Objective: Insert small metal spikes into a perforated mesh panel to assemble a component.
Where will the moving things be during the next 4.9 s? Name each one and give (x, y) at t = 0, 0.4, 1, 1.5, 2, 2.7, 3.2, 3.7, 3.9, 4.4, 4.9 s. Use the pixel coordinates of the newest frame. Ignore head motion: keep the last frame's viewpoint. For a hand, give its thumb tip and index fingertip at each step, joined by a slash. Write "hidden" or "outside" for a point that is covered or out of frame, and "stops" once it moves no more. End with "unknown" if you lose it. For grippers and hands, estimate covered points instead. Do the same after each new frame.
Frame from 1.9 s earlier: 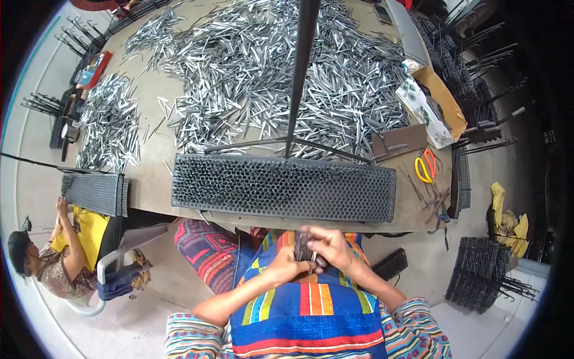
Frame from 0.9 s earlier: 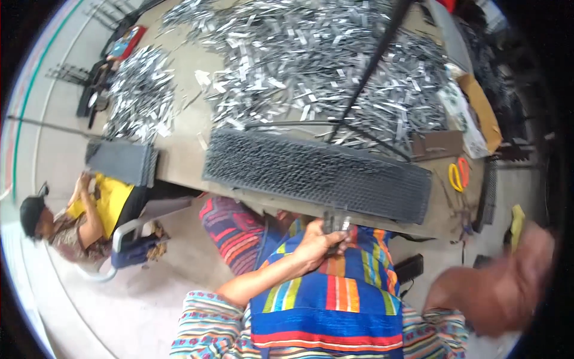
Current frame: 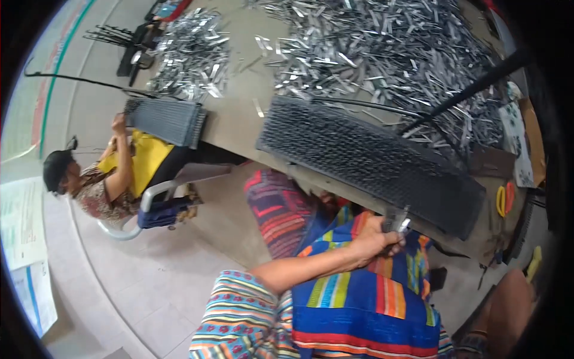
bundle of metal spikes: (395, 226) (385, 223) (388, 223) (389, 214) (381, 209) (385, 207) (384, 206) (386, 206) (386, 205) (386, 205) (387, 222)
thin metal spike: hidden hidden hidden hidden (411, 211) (404, 167) hidden hidden hidden hidden hidden
left hand: (402, 237)/(402, 233) (395, 231)/(396, 230) (397, 231)/(401, 229) (398, 222)/(402, 220) (389, 216)/(392, 215) (394, 219)/(397, 216) (396, 216)/(398, 212) (394, 216)/(395, 209) (394, 216)/(396, 210) (394, 217)/(397, 212) (391, 233)/(396, 230)

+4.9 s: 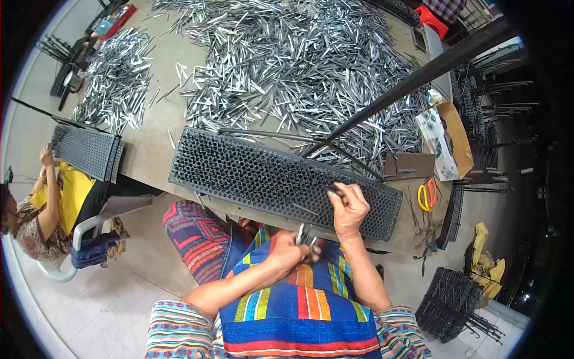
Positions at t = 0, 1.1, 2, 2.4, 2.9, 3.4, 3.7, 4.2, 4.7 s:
bundle of metal spikes: (306, 238) (313, 224) (316, 224) (319, 227) (317, 228) (317, 230) (316, 247) (310, 241) (312, 237)
left hand: (312, 247)/(317, 243) (321, 231)/(322, 225) (327, 230)/(329, 226) (327, 233)/(328, 229) (326, 234)/(327, 227) (325, 237)/(327, 230) (321, 257)/(325, 251) (320, 250)/(322, 243) (321, 243)/(323, 238)
right hand: (334, 194)/(337, 189) (346, 192)/(350, 189) (336, 219)/(336, 218) (366, 194)/(367, 192) (356, 193)/(358, 190) (352, 193)/(354, 189) (353, 192)/(355, 188) (344, 201)/(344, 198) (353, 191)/(353, 187)

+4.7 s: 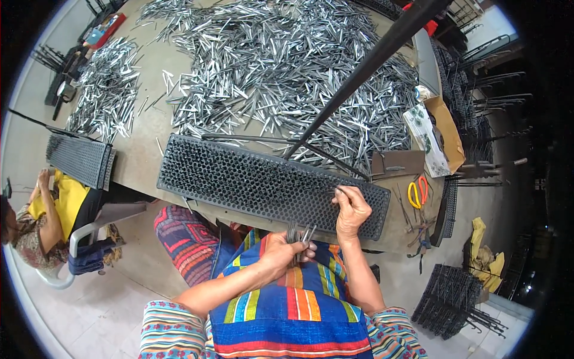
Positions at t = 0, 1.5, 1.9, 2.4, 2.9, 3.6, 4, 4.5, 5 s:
bundle of metal spikes: (299, 239) (297, 227) (293, 226) (284, 242) (287, 234) (284, 239) (282, 234) (280, 228) (279, 227)
left hand: (308, 245)/(310, 239) (308, 234)/(311, 229) (304, 233)/(307, 228) (291, 247)/(293, 243) (292, 242)/(295, 237) (292, 250)/(295, 246) (291, 240)/(293, 237) (288, 236)/(288, 230) (288, 233)/(286, 228)
right hand: (338, 192)/(338, 188) (310, 224)/(310, 220) (309, 221)/(310, 221) (314, 199)/(315, 197) (308, 189)/(308, 189) (299, 187)/(301, 184) (301, 192)/(302, 187) (293, 186)/(293, 184) (296, 196)/(294, 190)

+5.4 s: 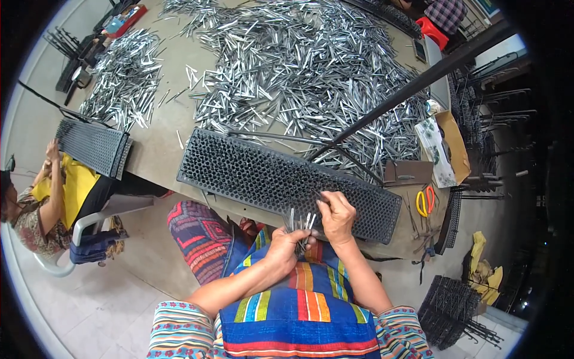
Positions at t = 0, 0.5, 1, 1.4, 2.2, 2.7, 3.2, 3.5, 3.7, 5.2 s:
bundle of metal spikes: (300, 225) (301, 227) (303, 226) (304, 225) (307, 229) (296, 247) (288, 232) (301, 238) (303, 234) (313, 226)
left hand: (308, 232)/(308, 227) (308, 232)/(308, 227) (314, 230)/(315, 226) (311, 232)/(315, 227) (314, 231)/(317, 227) (304, 251)/(307, 248) (294, 232)/(296, 228) (304, 235)/(308, 233) (310, 238)/(313, 236) (322, 231)/(323, 228)
right hand: (323, 201)/(324, 194) (315, 188)/(318, 186) (318, 216)/(317, 215) (335, 194)/(336, 189) (331, 198)/(332, 193) (310, 216)/(306, 210) (317, 223)/(318, 220) (318, 230)/(320, 228) (313, 231)/(316, 230) (333, 212)/(337, 201)

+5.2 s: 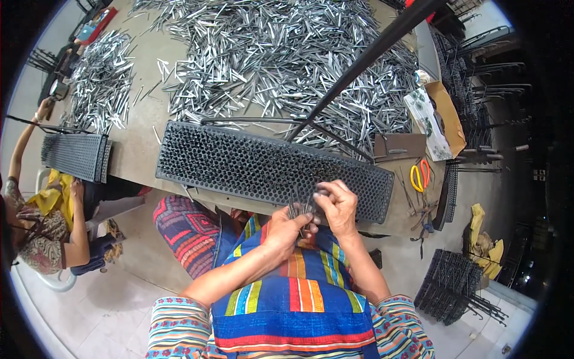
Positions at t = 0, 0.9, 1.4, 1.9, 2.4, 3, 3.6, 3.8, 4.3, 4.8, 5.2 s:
bundle of metal spikes: (300, 210) (291, 237) (293, 227) (304, 213) (306, 214) (309, 214) (304, 218) (303, 223) (301, 221) (316, 211) (325, 209)
left hand: (310, 215)/(311, 212) (297, 242)/(302, 237) (304, 232)/(306, 226) (313, 215)/(314, 212) (317, 218)/(315, 212) (317, 215)/(319, 213) (315, 218)/(315, 214) (313, 228)/(316, 223) (313, 222)/(315, 218) (329, 212)/(332, 210) (334, 211)/(339, 212)
right hand: (320, 195)/(323, 182) (306, 200)/(302, 192) (331, 187)/(336, 177) (324, 180)/(326, 175) (344, 188)/(345, 186) (329, 181)/(330, 175) (326, 197)/(328, 186) (326, 188)/(326, 184) (328, 192)/(329, 187) (332, 205)/(331, 205) (340, 198)/(340, 197)

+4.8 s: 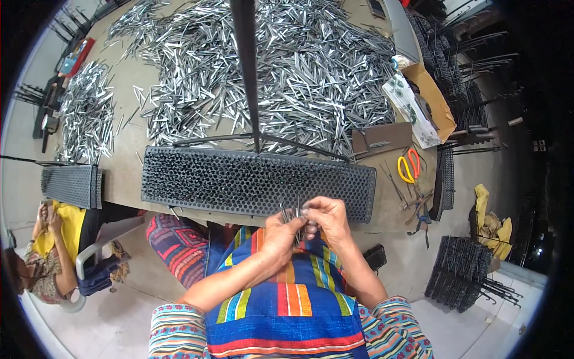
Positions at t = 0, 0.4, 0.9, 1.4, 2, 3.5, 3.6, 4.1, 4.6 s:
bundle of metal spikes: (292, 218) (301, 215) (297, 219) (301, 243) (296, 220) (307, 212) stops
thin metal spike: hidden (315, 211) (328, 193) (333, 169) hidden hidden hidden hidden hidden
left hand: (305, 217)/(309, 215) (310, 216)/(316, 217) (306, 221)/(310, 218) (306, 252)/(311, 245) (306, 222)/(306, 218) (317, 215)/(318, 210) (315, 215)/(316, 211) (314, 215)/(315, 211) (317, 217)/(320, 212)
right hand: (308, 210)/(307, 210) (316, 202)/(316, 201) (335, 187)/(335, 186) (334, 172)/(336, 168) (326, 180)/(326, 176) (329, 192)/(335, 185) (332, 186)/(337, 176) (338, 172)/(339, 168) (321, 201)/(319, 197)

